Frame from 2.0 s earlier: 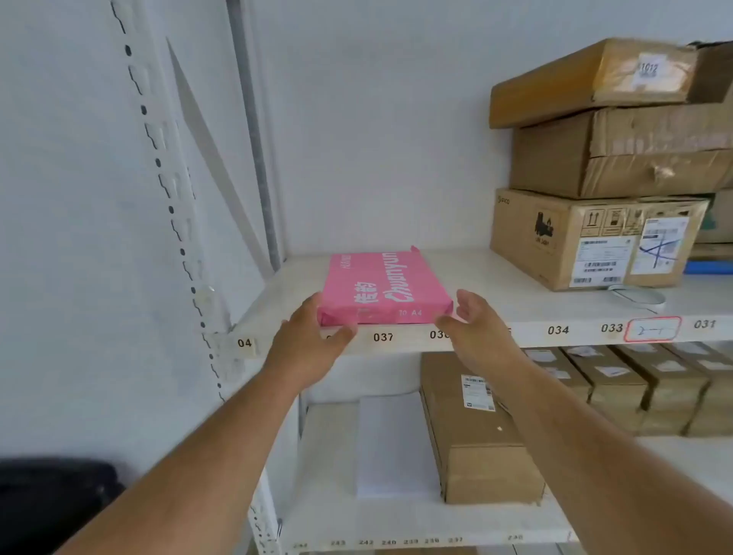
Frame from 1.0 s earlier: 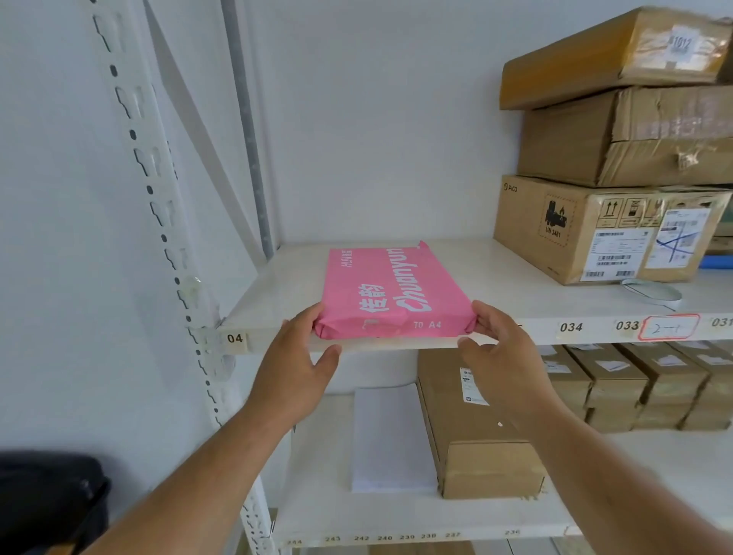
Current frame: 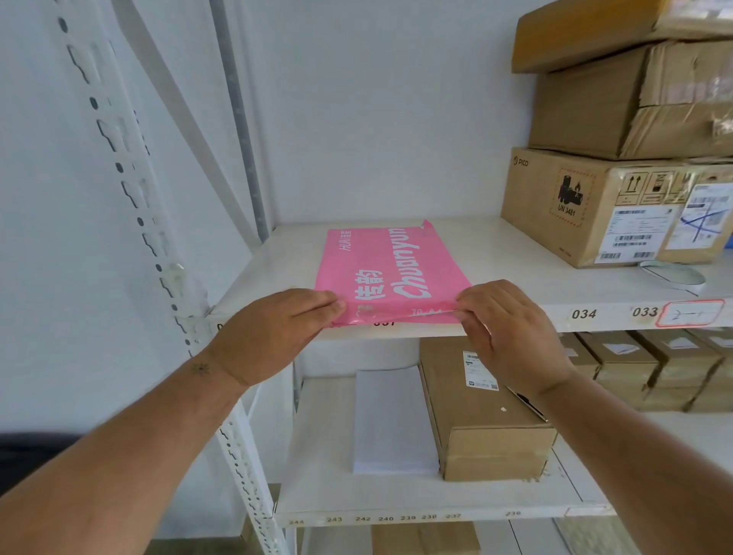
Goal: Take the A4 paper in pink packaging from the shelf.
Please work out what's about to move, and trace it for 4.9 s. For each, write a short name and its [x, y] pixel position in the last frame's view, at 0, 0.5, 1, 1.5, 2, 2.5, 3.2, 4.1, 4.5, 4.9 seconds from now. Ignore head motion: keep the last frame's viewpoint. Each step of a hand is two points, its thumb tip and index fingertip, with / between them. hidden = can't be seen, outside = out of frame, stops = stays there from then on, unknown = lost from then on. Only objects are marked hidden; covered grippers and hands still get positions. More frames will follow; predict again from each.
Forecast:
pink A4 paper package: [387, 275] [387, 273] [387, 274] [391, 272] [393, 272] [394, 272] [403, 268] [393, 270] stops
left hand: [320, 321]/[337, 300] [332, 306]/[330, 302] [337, 311]/[339, 299] [339, 288]/[336, 299] [346, 295]/[342, 289] [380, 325]/[397, 315] [398, 299]/[415, 282] [380, 304]/[398, 287] stops
right hand: [467, 308]/[463, 305] [463, 302]/[462, 306] [459, 306]/[455, 303] [453, 285]/[455, 301] [410, 340]/[413, 305] [430, 341]/[437, 351] [431, 321]/[423, 319] [398, 323]/[395, 318] stops

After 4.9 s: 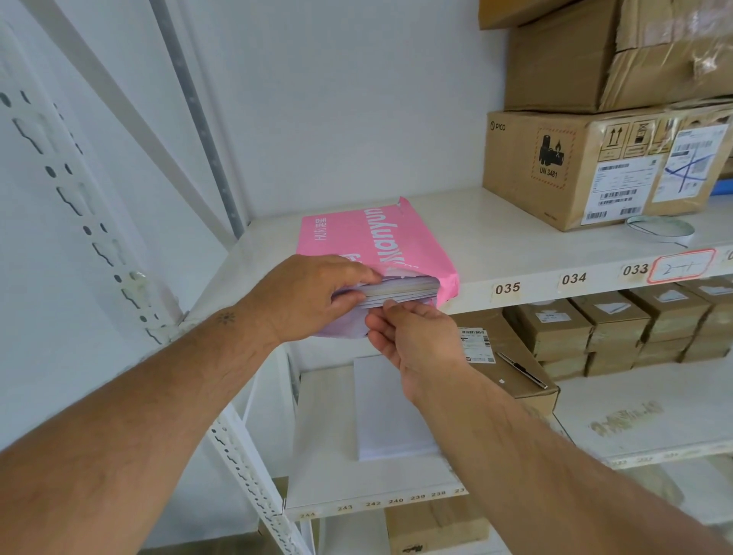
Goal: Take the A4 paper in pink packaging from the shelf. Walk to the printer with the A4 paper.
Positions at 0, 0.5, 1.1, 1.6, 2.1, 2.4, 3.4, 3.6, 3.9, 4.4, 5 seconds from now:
pink A4 paper package: [372, 254] [371, 254] [375, 254] [374, 250] [373, 248] [372, 251] [376, 248] [372, 249] [339, 258] stops
stack of white A4 sheets: hidden [399, 296] [403, 291] [403, 285] [410, 282] [389, 290] [414, 386] outside [489, 325] [379, 218] [369, 147]
left hand: [362, 289]/[379, 269] [362, 292]/[380, 271] [384, 288]/[378, 277] [373, 284]/[368, 280] [377, 279]/[368, 275] [384, 280]/[392, 223] [355, 294]/[366, 277] [340, 302]/[354, 282] [256, 249]/[319, 347] [301, 168]/[303, 101] [326, 191]/[307, 166]
right hand: [383, 305]/[380, 304] [389, 303]/[384, 303] [387, 298]/[379, 305] [387, 303]/[378, 320] [380, 306]/[382, 309] [388, 284]/[393, 285] [458, 405]/[444, 380] unknown

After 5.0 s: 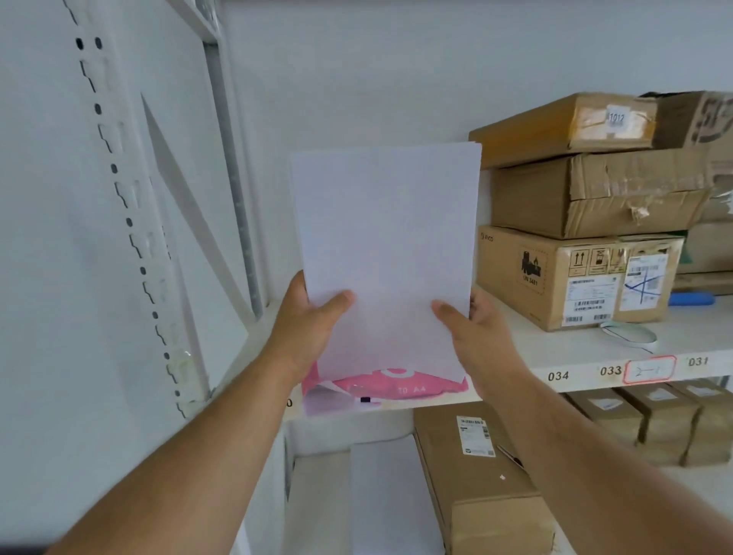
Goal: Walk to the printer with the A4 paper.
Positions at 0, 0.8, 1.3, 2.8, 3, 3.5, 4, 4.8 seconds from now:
stack of white A4 sheets: [387, 263] [481, 256] [728, 359] hidden hidden hidden hidden hidden
left hand: [351, 295]/[337, 273] [422, 287]/[417, 269] [633, 373]/[622, 344] unknown
right hand: [436, 297]/[440, 293] [541, 310]/[543, 295] outside unknown

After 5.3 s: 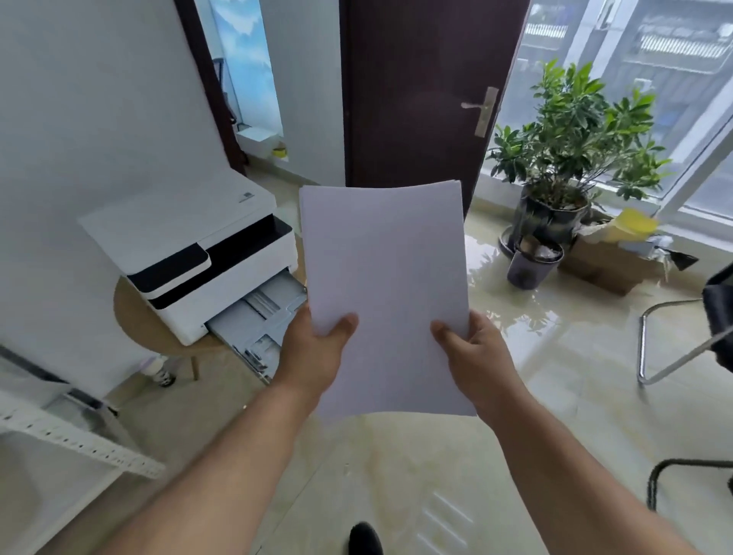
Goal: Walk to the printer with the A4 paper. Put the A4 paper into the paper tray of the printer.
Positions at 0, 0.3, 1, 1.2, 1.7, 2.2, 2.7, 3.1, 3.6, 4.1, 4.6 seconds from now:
stack of white A4 sheets: [387, 300] [357, 285] [307, 248] [273, 221] [195, 211] [188, 213] [188, 212] [189, 214] [185, 204] [153, 151] [149, 138]
left hand: [352, 314]/[346, 301] [327, 301]/[320, 291] [288, 261]/[277, 260] [253, 236]/[244, 232] [160, 229]/[165, 221] [150, 229]/[151, 221] [164, 248]/[154, 251] [159, 238]/[150, 246] [150, 212]/[146, 204] [105, 142]/[96, 138] [94, 99]/[73, 105]
right hand: [438, 323]/[437, 315] [404, 296]/[399, 291] [345, 250]/[342, 249] [312, 221]/[311, 219] [238, 200]/[234, 205] [226, 200]/[221, 200] [245, 215]/[252, 218] [246, 221]/[242, 220] [224, 198]/[222, 201] [192, 154]/[187, 149] [175, 129]/[179, 120]

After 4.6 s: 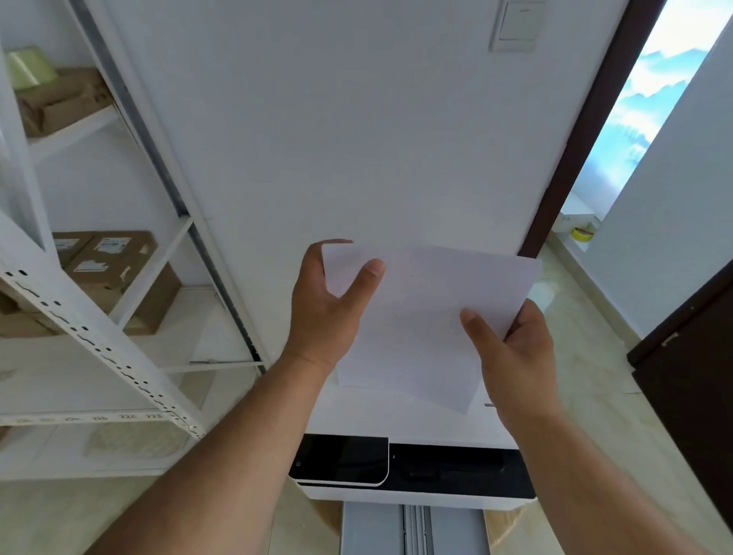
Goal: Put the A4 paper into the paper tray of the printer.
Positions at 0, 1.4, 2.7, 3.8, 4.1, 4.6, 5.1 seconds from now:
stack of white A4 sheets: [418, 323] [423, 328] [426, 326] [423, 330] [421, 331] [433, 325] outside
left hand: [380, 262]/[357, 246] [371, 302]/[361, 280] [358, 234]/[359, 237] [363, 272]/[307, 229] [364, 328]/[365, 315] [362, 356]/[360, 343] outside
right hand: [466, 313]/[482, 297] [464, 332]/[472, 310] [464, 328]/[470, 309] [467, 327]/[468, 312] [462, 334]/[465, 318] [469, 372]/[472, 351] outside

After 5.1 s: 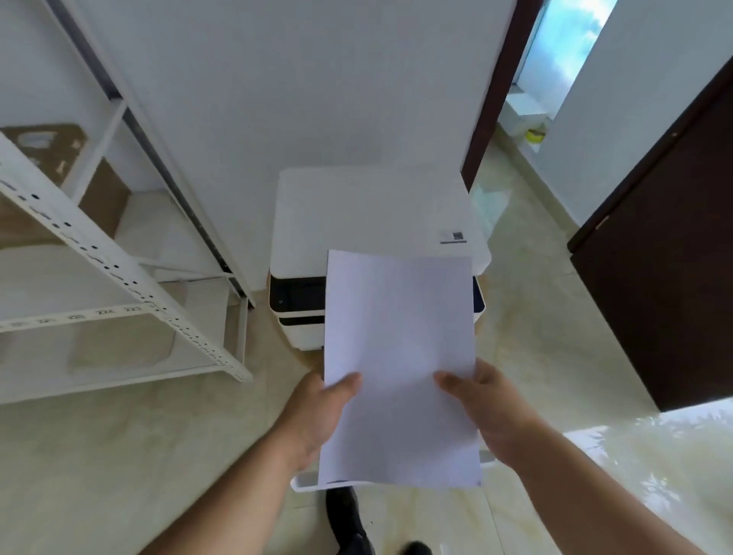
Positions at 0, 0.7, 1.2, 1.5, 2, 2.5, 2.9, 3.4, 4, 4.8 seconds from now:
stack of white A4 sheets: [400, 366] [402, 445] [404, 440] [404, 438] [400, 439] [399, 427] [396, 416] [396, 412] [396, 408] [394, 400]
left hand: [362, 375]/[370, 373] [378, 467]/[368, 459] [378, 458]/[367, 452] [381, 463]/[374, 464] [382, 464]/[376, 467] [371, 492]/[376, 485] [368, 478]/[372, 472] [358, 485]/[366, 475] [355, 476]/[358, 468] [355, 461]/[353, 458]
right hand: [441, 381]/[435, 371] [454, 460]/[446, 460] [450, 452]/[443, 454] [465, 478]/[458, 475] [473, 502]/[456, 498] [467, 488]/[451, 485] [467, 478]/[451, 471] [464, 473]/[453, 463] [459, 468]/[456, 453] [451, 456]/[444, 444]

